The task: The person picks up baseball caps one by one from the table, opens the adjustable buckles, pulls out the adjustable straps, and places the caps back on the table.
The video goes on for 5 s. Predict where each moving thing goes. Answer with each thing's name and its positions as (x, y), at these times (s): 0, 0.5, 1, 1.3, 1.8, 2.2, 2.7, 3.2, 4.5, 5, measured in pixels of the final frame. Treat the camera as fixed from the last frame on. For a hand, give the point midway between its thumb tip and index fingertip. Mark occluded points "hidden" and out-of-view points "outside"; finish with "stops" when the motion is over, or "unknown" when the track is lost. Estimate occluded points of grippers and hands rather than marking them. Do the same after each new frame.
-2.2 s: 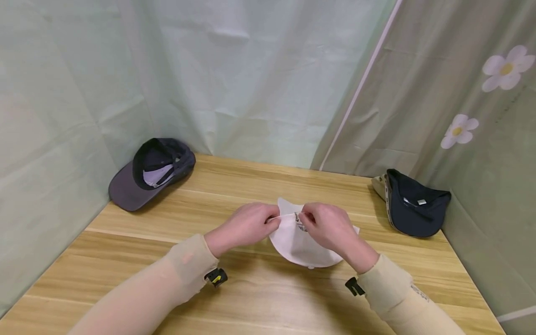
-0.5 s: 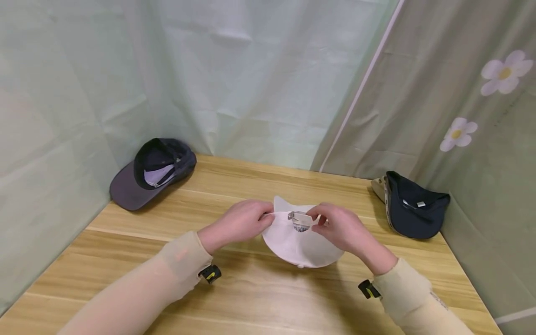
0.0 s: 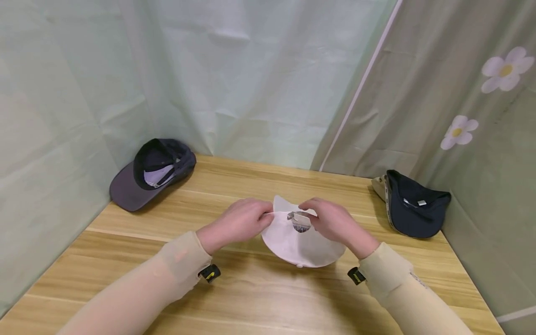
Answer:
white baseball cap: (301, 237) (301, 240) (303, 240) (302, 241) (300, 243) (300, 242) (299, 241) (298, 240) (291, 245) (290, 246)
left hand: (261, 220) (268, 214) (280, 220) (281, 220) (277, 219) (276, 218) (274, 215) (271, 214) (258, 212) (263, 212)
right hand: (295, 214) (293, 220) (293, 218) (294, 218) (300, 217) (305, 216) (310, 216) (308, 215) (307, 230) (314, 231)

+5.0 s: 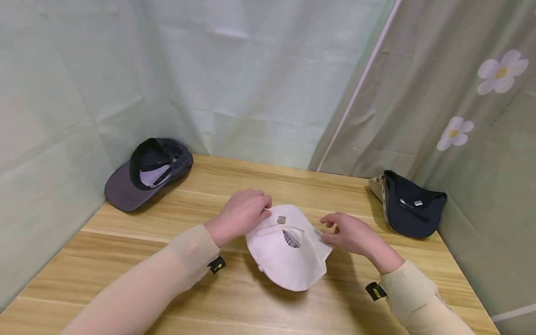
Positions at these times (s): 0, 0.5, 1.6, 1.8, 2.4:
white baseball cap: (288, 247) (281, 258) (296, 224) (298, 221) hidden
left hand: (260, 213) (276, 214) (268, 198) (265, 197) unknown
right hand: (312, 231) (299, 222) (314, 223) (317, 224) unknown

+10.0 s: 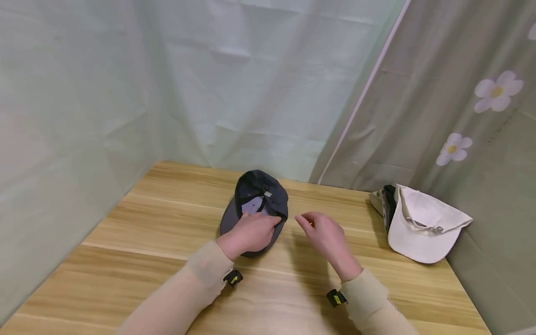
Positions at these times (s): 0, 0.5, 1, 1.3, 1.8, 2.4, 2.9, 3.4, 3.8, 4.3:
dark gray baseball cap: (255, 212) (257, 214) (264, 223) (269, 228) (273, 235) (278, 240) (280, 247) (281, 249) (281, 249) hidden
left hand: (269, 224) (269, 228) (279, 236) (280, 234) (275, 222) (288, 217) (276, 213) (270, 217) (272, 212) unknown
right hand: (289, 220) (279, 224) (287, 226) (292, 228) (297, 236) (302, 244) (305, 247) (303, 243) (299, 228) unknown

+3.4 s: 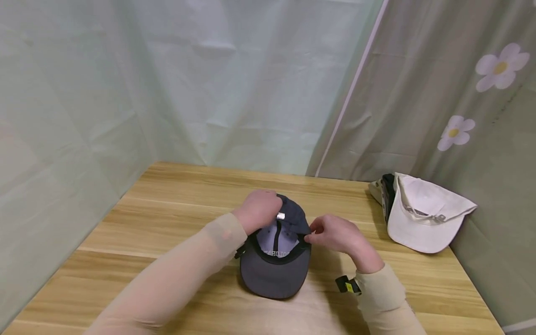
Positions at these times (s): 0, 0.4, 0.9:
right hand: (298, 238) (294, 223) unknown

